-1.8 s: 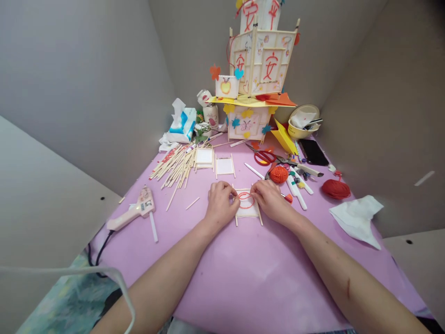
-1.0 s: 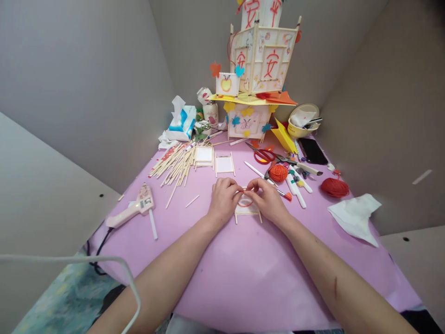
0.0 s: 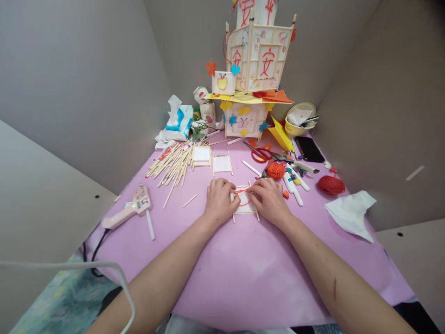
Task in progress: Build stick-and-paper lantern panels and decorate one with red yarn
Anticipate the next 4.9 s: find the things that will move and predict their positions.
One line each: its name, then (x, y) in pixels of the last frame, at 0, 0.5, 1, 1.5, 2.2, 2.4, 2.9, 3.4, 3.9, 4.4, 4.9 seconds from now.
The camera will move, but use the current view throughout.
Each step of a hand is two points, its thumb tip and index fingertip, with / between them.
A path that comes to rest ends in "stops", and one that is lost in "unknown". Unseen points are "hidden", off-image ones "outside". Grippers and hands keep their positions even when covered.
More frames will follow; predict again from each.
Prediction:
left hand: (235, 194)/(236, 190) (236, 192)/(238, 190) (239, 192)/(240, 191) (239, 191)/(241, 191) (232, 192)/(233, 189) (222, 188)/(227, 184) (234, 189)/(235, 189) (237, 188)/(239, 190) (239, 188)/(240, 190) (240, 187)/(240, 189) (243, 189)/(244, 191)

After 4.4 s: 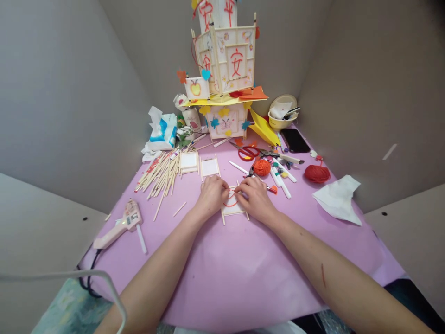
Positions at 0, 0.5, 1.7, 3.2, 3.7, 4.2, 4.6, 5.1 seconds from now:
short red yarn piece: (232, 198) (232, 196) (233, 190) (253, 202) (253, 202) (251, 201) (242, 197) (280, 225)
red-handled scissors: (246, 152) (246, 152) (246, 152) (258, 233) (256, 230) (273, 227) (260, 198) (314, 227)
left hand: (227, 190)/(228, 191) (228, 192)/(230, 193) (223, 193)/(226, 196) (230, 192)/(232, 195) (232, 193)/(233, 197) (229, 192)/(229, 194) (224, 185)/(221, 184) (239, 167)/(240, 152)
right hand: (237, 194)/(235, 193) (235, 193)/(235, 196) (270, 175)/(272, 176) (248, 233)/(260, 241) (247, 231)/(261, 239) (263, 223)/(277, 233) (264, 203)/(264, 201) (294, 229)/(301, 229)

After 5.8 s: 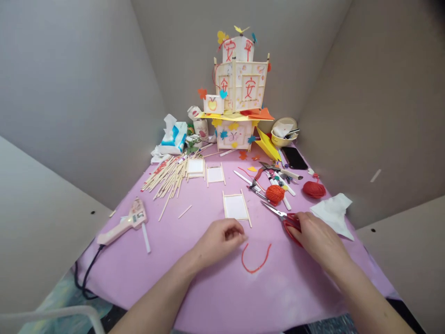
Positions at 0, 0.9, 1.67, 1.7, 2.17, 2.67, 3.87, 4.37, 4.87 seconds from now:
short red yarn piece: (255, 269) (236, 234) (244, 190) (244, 191) (243, 195) stops
red-handled scissors: (289, 220) (300, 223) stops
pink hot glue gun: (129, 220) (129, 220) (129, 220) (129, 220) (132, 219) (123, 227) (218, 212) stops
left hand: (243, 235)/(243, 237) (216, 215)/(215, 217) (184, 210)/(188, 198) (177, 213)/(181, 199) (122, 237)/(128, 216) (141, 225)/(141, 221) (226, 220)/(219, 231) (227, 220)/(221, 228) (225, 219)/(220, 228)
right hand: (291, 224)/(295, 226) (249, 222)/(250, 227) (252, 192)/(254, 195) (252, 193)/(253, 196) (248, 195)/(250, 197) (249, 195)/(251, 197) (243, 207)/(236, 208) stops

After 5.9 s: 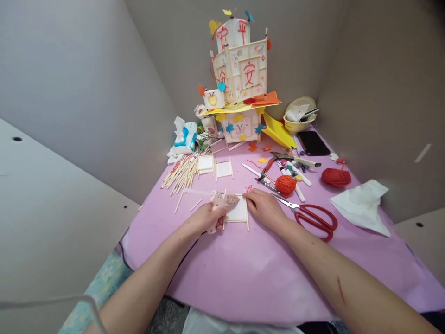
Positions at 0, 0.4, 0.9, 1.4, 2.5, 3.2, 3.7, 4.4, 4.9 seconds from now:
pink hot glue gun: (220, 202) (218, 203) (217, 203) (214, 203) (210, 204) (209, 207) (209, 209) (210, 211) (212, 212)
left hand: (229, 210)/(224, 220) (228, 210)/(223, 220) (226, 210)/(221, 219) (221, 212)/(217, 222) (218, 214)/(212, 224) (217, 216)/(211, 224) (216, 218)/(210, 227) (216, 221)/(209, 232) (218, 224)/(213, 233)

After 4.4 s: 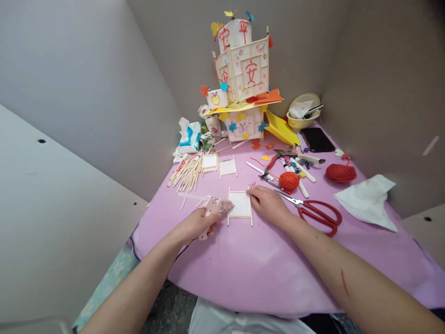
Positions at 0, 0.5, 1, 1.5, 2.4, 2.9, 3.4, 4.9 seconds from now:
pink hot glue gun: (214, 207) (217, 208) (219, 208) (223, 206) (226, 204) (229, 202) (229, 200) (218, 190)
left hand: (221, 216)/(214, 227) (223, 219)/(217, 227) (227, 217)/(219, 229) (230, 217)/(225, 225) (232, 216)/(227, 224) (235, 211)/(230, 220) (235, 210)/(229, 221) (226, 198)/(219, 208)

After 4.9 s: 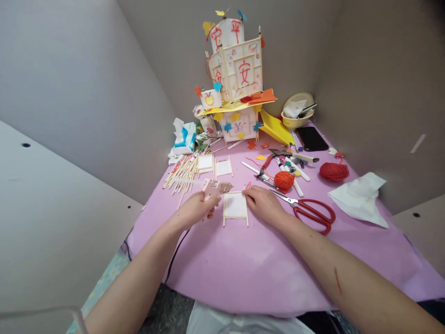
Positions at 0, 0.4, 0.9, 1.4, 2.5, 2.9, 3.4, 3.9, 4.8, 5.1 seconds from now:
short red yarn piece: (248, 186) (247, 186) (247, 186) (246, 188) (232, 190) (231, 194) stops
pink hot glue gun: (213, 191) (209, 202) (179, 199) (149, 212) (154, 213) stops
left hand: (221, 199)/(214, 210) (220, 209)/(216, 213) (187, 204)/(192, 207) (156, 217)/(155, 219) (222, 190)/(224, 194) (217, 194)/(219, 198) (219, 197)/(221, 201) (222, 199)/(223, 204) stops

